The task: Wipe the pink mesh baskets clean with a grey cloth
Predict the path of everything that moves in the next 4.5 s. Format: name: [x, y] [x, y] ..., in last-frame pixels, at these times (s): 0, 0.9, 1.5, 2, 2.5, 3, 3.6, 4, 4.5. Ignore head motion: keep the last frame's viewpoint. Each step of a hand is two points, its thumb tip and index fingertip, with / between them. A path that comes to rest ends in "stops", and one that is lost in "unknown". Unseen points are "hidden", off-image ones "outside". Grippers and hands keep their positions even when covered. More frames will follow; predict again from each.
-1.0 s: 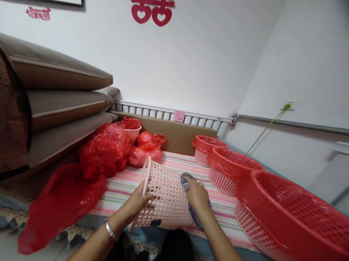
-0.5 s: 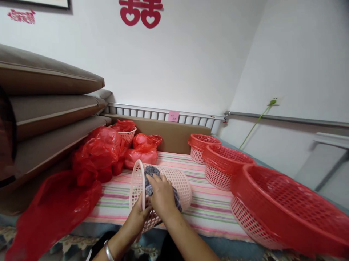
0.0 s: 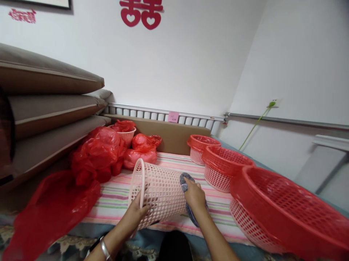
grey cloth: [189, 194] [165, 185] [187, 197] [154, 187] [189, 198] [154, 184] [189, 196] [188, 198] [154, 184]
left hand: [155, 201]/[148, 184] [150, 196]/[146, 178] [152, 190]/[149, 174] [153, 195]/[148, 177] [152, 200]/[145, 181] [153, 199]/[148, 181] [153, 204]/[145, 185] [150, 191]/[148, 173] [152, 199]/[147, 177]
right hand: [191, 188]/[185, 178] [164, 188]/[157, 174] [189, 191]/[183, 178] [149, 192]/[141, 175] [192, 192]/[187, 178] [151, 186]/[144, 170] [191, 189]/[186, 177] [191, 192]/[185, 179] [152, 188]/[146, 172]

